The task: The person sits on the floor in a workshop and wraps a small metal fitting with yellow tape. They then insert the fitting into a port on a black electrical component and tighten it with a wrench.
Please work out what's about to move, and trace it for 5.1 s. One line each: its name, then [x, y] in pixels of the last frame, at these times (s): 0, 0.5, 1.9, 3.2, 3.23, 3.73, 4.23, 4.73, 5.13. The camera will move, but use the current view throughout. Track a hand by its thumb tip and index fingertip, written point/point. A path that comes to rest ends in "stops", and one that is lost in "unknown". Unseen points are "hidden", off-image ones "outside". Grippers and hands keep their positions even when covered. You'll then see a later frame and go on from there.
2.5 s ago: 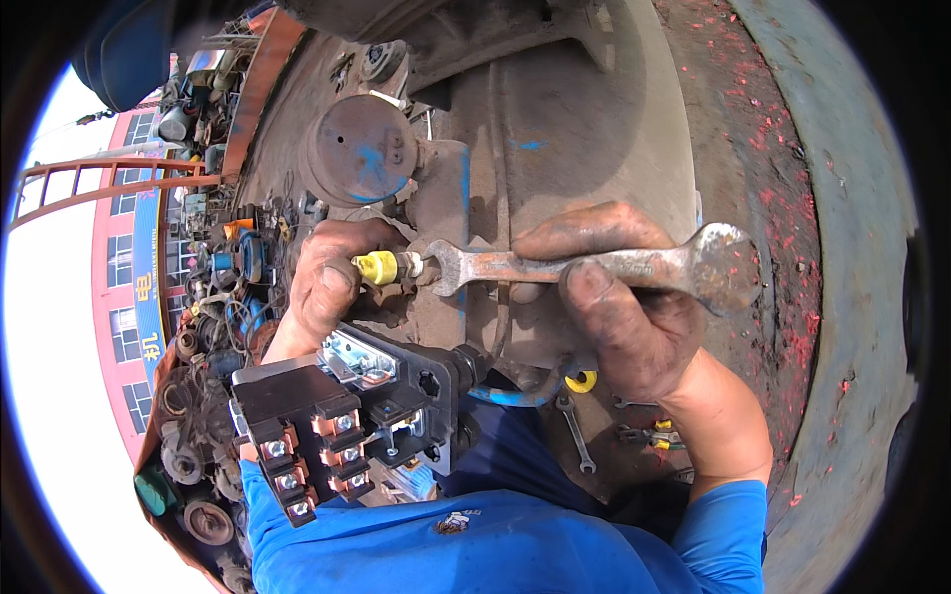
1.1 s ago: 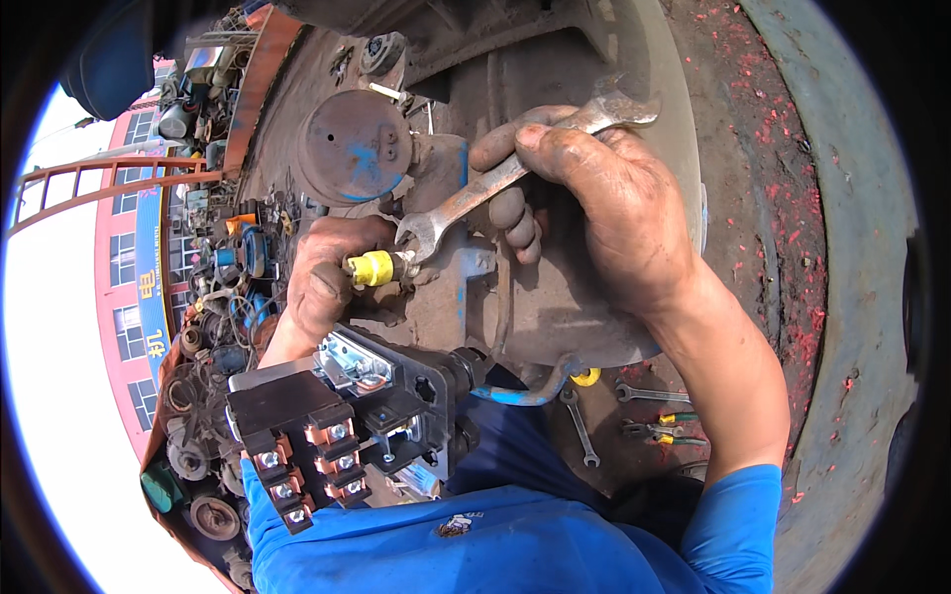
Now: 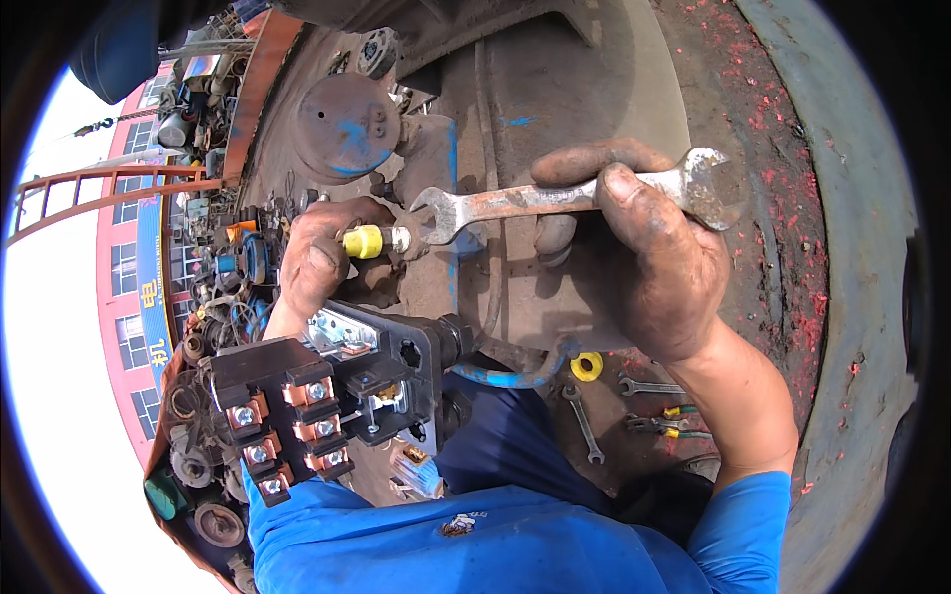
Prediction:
rusty open-ended wrench: [565, 198] [488, 148] [523, 300] [498, 155] [492, 149] [506, 295] [526, 167] [500, 167] [503, 302]
left hand: [314, 261]/[390, 236] [313, 257]/[395, 236] [320, 258]/[390, 241] [325, 257]/[396, 243] [327, 261]/[394, 242] [368, 259]/[387, 240] [320, 258]/[390, 254] [334, 251]/[392, 236] [330, 246]/[385, 239]
right hand: [600, 180]/[537, 181] [491, 124]/[458, 153] [548, 335]/[525, 274] [529, 111]/[484, 153] [522, 104]/[478, 150] [496, 336]/[493, 276] [561, 125]/[502, 160] [515, 134]/[473, 167] [505, 334]/[492, 288]

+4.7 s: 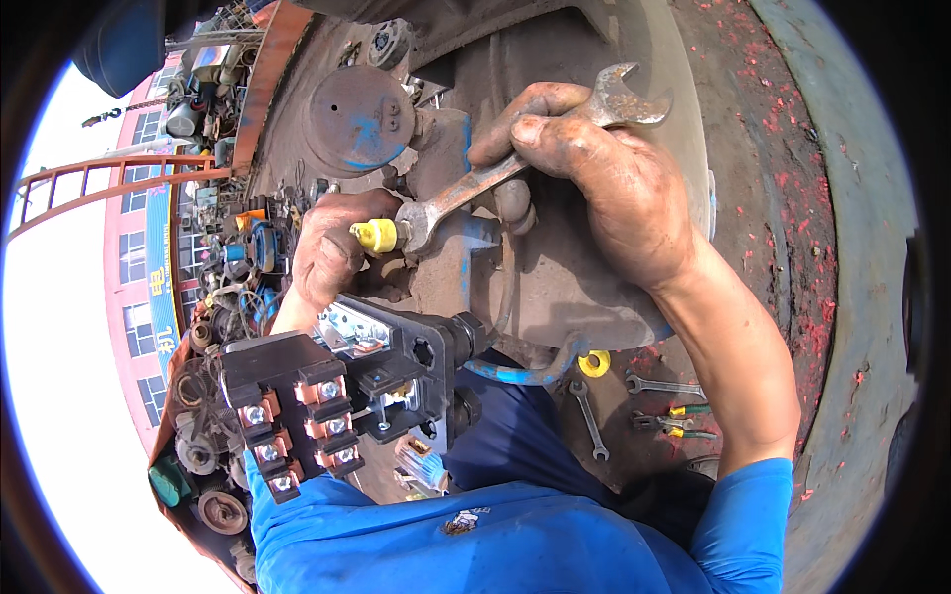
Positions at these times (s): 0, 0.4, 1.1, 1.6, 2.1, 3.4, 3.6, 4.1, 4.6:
rusty open-ended wrench: [508, 166] [509, 304] [500, 146] [509, 161] [488, 180] [478, 165] [472, 154] [486, 185] hidden
yellow-capped metal valve fitting: [382, 235] [386, 230] [377, 239] [386, 236] [412, 222] [383, 240] stops
left hand: [341, 249]/[400, 232] [337, 243]/[392, 236] [325, 258]/[402, 245] [330, 258]/[410, 240] [384, 242]/[409, 215] [373, 275]/[391, 240] [380, 268]/[395, 235] [375, 256]/[402, 225] [344, 258]/[372, 233]
right hand: [524, 134]/[481, 166] [511, 335]/[498, 289] [507, 115]/[471, 155] [591, 80]/[572, 102] [492, 180]/[553, 162] [504, 156]/[540, 140] [491, 140]/[536, 134] [500, 163]/[541, 145] [711, 261]/[717, 225]

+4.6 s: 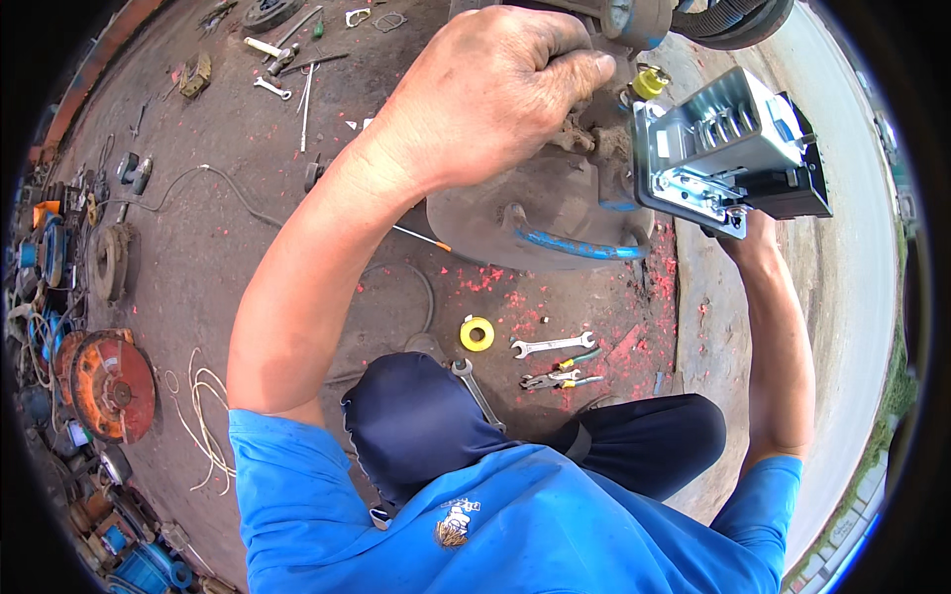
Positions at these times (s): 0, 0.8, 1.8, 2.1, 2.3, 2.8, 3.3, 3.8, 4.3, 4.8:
rusty open-ended wrench: hidden hidden [651, 154] [653, 139] [664, 132] [650, 128] [620, 147] [618, 147] [638, 127] [645, 99]
yellow-capped metal valve fitting: [646, 85] [646, 85] [615, 79] [620, 85] [605, 84] [611, 85] [522, 88] [569, 84] [591, 84] [614, 85]
left hand: [608, 76]/[591, 77] [559, 144]/[607, 101] [572, 102]/[561, 81] [588, 113]/[533, 90] [578, 124]/[514, 93] [573, 122]/[528, 97] [484, 119]/[438, 83] [533, 126]/[479, 79] [553, 127]/[520, 99] [567, 121]/[545, 107]
right hand: [695, 184]/[695, 167] [745, 186]/[725, 179] [660, 169]/[659, 162] [653, 155]/[666, 150] [664, 156]/[683, 152] [658, 158]/[672, 143] [627, 170]/[619, 129] [624, 170]/[621, 136] [646, 144]/[644, 134] [655, 115]/[647, 102]

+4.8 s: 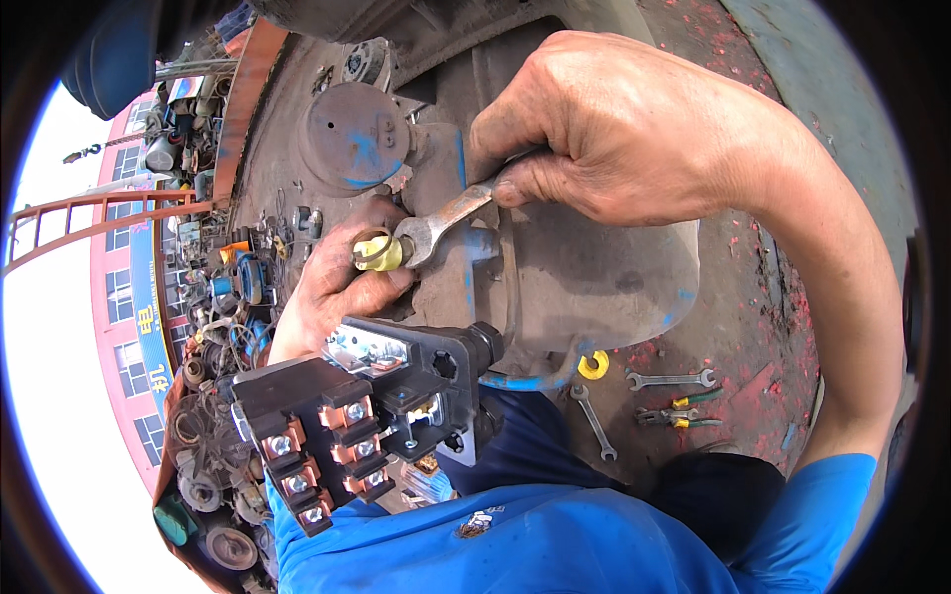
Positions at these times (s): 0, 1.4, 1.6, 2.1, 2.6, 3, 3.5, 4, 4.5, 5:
rusty open-ended wrench: [487, 192] [483, 176] [479, 184] [502, 260] [492, 193] [470, 171] [483, 256] [481, 182] [462, 182] [478, 252]
yellow-capped metal valve fitting: [382, 252] [380, 251] [378, 258] [384, 255] [378, 250] [390, 245] [377, 269] [381, 245] [384, 254] [382, 276]
left hand: [401, 281]/[410, 251] [421, 328]/[408, 281] [420, 328]/[410, 283] [421, 317]/[415, 277] [418, 336]/[409, 286] [422, 328]/[408, 281] [412, 305]/[403, 279] [423, 311]/[423, 265] [418, 317]/[412, 277] [410, 302]/[407, 269]
right hand: [517, 204]/[509, 180] [513, 187]/[512, 152] [507, 183]/[510, 151] [554, 328]/[563, 298] [559, 193]/[527, 168] [512, 169]/[512, 147] [558, 309]/[555, 258] [551, 174]/[534, 155] [516, 167]/[528, 143] [563, 290]/[569, 269]

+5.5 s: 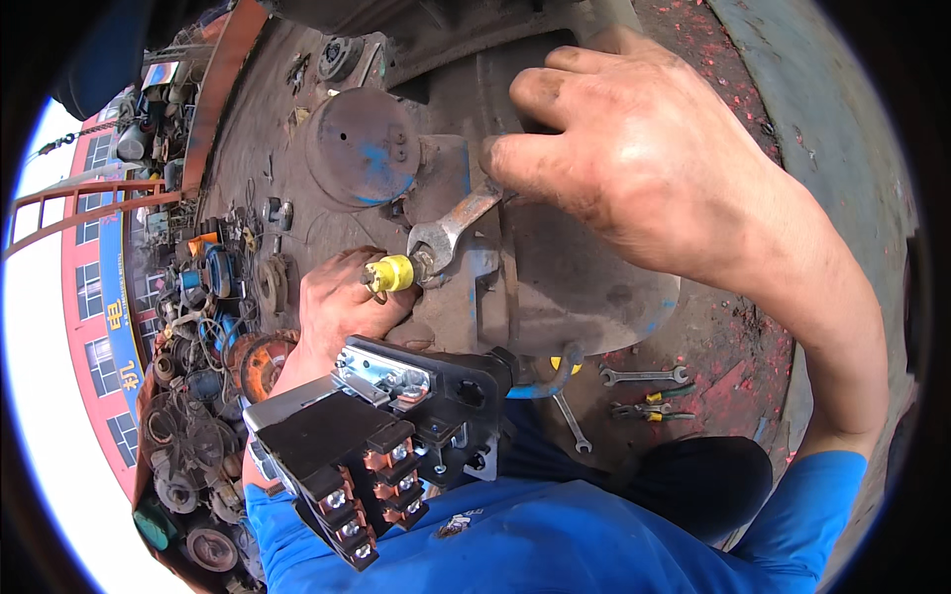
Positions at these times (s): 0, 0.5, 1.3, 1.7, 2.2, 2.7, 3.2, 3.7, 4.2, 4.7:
rusty open-ended wrench: [487, 196] [466, 171] hidden hidden [717, 266] [659, 190] [650, 191] [654, 171] [664, 176] [673, 181]
yellow-capped metal valve fitting: [395, 272] [398, 253] [402, 264] [405, 272] [474, 255] [345, 279] [390, 276] [416, 259] [507, 216] [441, 245]
left hand: [432, 342]/[407, 294] [412, 314]/[410, 279] [409, 293]/[414, 267] [392, 285]/[394, 274] [408, 295]/[393, 289] [407, 302]/[388, 297] [415, 298]/[393, 293] [407, 273]/[395, 276] [410, 276]/[396, 275] [401, 276]/[397, 274]
right hand: [554, 198]/[542, 166] [519, 172]/[533, 145] [566, 252]/[592, 246] [618, 302]/[624, 230] [669, 289]/[678, 232] [564, 214]/[541, 148] [577, 200]/[564, 158] [566, 216]/[605, 176] [678, 227]/[680, 191] [626, 268]/[640, 241]

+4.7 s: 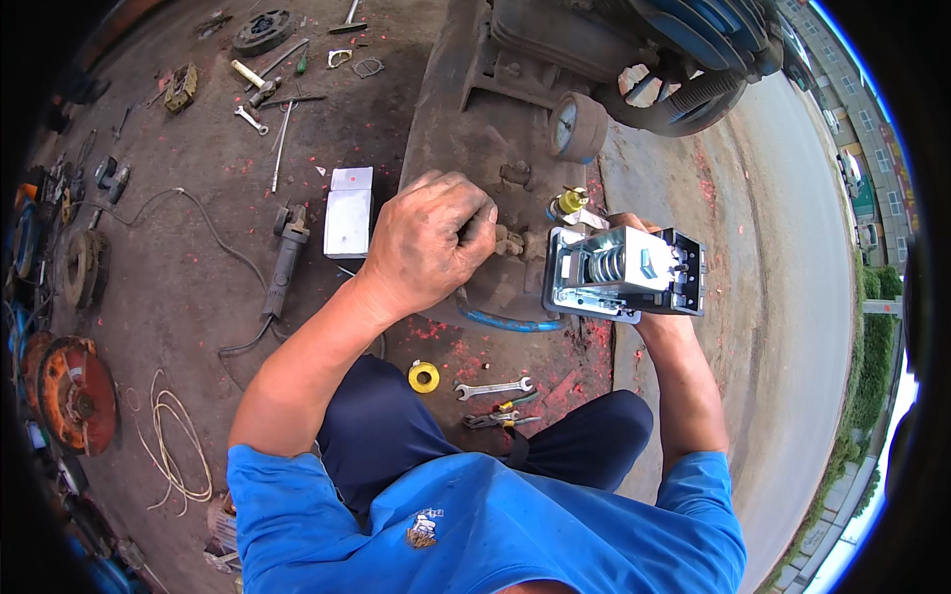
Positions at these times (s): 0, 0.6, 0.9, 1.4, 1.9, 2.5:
rusty open-ended wrench: [597, 221] [546, 305] [527, 333] [502, 368] stops
left hand: [486, 220]/[479, 217] [485, 221]/[478, 217] [489, 240]/[487, 223] [519, 575]/[495, 529] outside outside
right hand: [596, 254]/[608, 240] [615, 297]/[618, 285] [571, 360]/[570, 359] [536, 528]/[532, 512] outside outside

